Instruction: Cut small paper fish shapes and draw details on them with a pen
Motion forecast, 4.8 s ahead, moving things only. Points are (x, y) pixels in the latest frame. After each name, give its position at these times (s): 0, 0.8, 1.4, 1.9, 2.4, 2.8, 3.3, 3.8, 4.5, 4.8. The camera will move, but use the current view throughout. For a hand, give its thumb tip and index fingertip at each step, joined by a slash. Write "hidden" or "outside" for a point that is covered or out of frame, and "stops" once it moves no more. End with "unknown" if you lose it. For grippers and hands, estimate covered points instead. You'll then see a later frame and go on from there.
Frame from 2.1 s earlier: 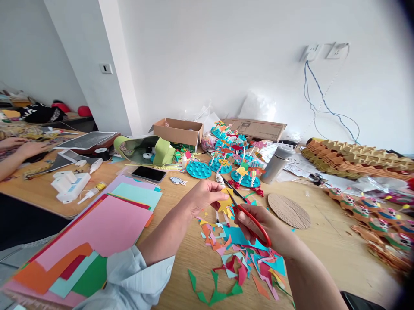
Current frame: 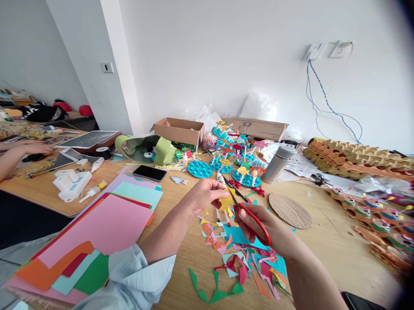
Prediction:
small yellow paper piece: (226, 201) (226, 203) (226, 203) (225, 204) (224, 204) (224, 204) (222, 203) (222, 202) (223, 189) (221, 185)

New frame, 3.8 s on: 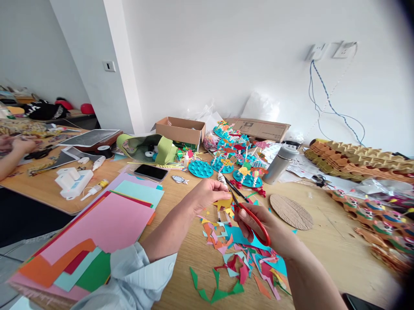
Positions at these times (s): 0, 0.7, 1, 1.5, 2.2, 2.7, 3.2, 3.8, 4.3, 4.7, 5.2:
small yellow paper piece: (223, 202) (224, 189) (223, 185) stops

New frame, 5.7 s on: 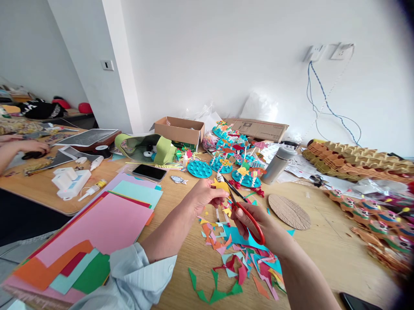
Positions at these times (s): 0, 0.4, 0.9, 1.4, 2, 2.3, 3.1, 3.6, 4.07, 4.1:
small yellow paper piece: (221, 185) (221, 184) (225, 190) (225, 198) (226, 202) stops
left hand: (229, 194)/(224, 194) (228, 190)/(225, 191) (226, 191)/(224, 185) (230, 194)/(226, 191) stops
right hand: (234, 208)/(238, 224) (234, 208)/(238, 224) (236, 206)/(241, 222) (236, 208)/(239, 222) (237, 206)/(237, 224) (238, 206)/(237, 226) (244, 204)/(237, 222) (240, 205)/(237, 224) stops

